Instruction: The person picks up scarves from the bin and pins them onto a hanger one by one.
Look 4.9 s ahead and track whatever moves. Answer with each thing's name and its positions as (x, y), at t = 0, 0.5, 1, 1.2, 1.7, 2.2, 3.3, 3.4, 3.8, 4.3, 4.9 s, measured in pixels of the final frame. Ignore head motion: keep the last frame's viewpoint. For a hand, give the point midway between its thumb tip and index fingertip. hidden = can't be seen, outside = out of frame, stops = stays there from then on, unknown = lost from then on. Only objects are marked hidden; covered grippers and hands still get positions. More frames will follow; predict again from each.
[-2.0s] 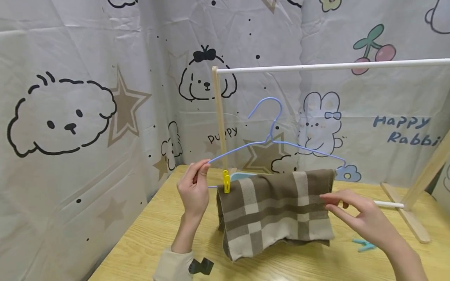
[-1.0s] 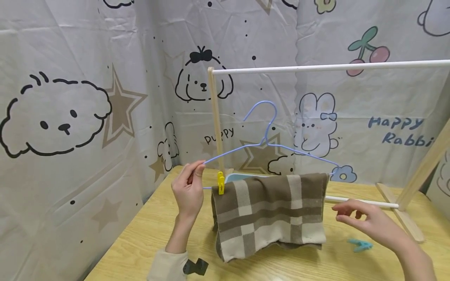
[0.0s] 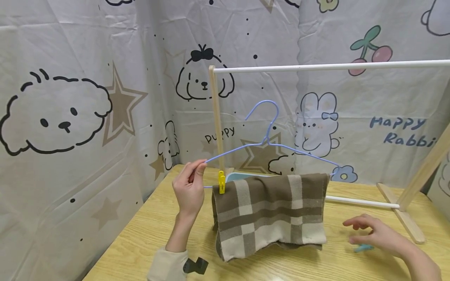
blue wire hanger: (266, 144) (266, 144) (267, 145) (267, 145) (268, 145) (269, 146) (277, 152) stops
brown plaid scarf: (270, 214) (270, 214) (271, 214) (271, 215) (271, 215) (272, 216) (275, 219) stops
teal clothespin: (363, 247) (358, 241) (358, 240) (357, 239) (354, 222) (356, 203) (356, 188) (355, 188) (345, 190) (342, 189) (340, 192)
right hand: (343, 228) (345, 236) (349, 236) (349, 235) (346, 218) (349, 201) (353, 188) (353, 186) (348, 189) (340, 187) (339, 190)

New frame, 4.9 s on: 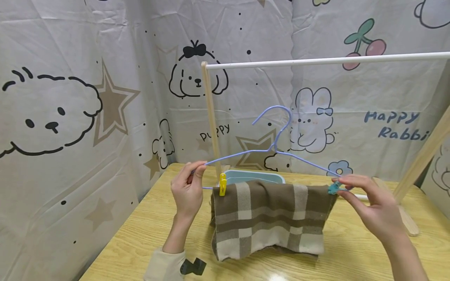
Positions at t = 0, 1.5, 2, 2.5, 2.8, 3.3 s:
blue wire hanger: (273, 151) (291, 154) (296, 152) (300, 150) (302, 149) (305, 149)
brown plaid scarf: (271, 219) (293, 229) (298, 227) (302, 227) (303, 226) (306, 226)
yellow clothespin: (223, 185) (237, 187) (241, 184) (245, 183) (247, 182) (249, 182)
teal clothespin: (335, 189) (363, 203) (370, 203) (375, 202) (376, 202) (380, 202)
left hand: (207, 165) (215, 163) (205, 160) (210, 162) (217, 163) (218, 164)
right hand: (334, 186) (350, 179) (356, 178) (361, 177) (363, 177) (367, 177)

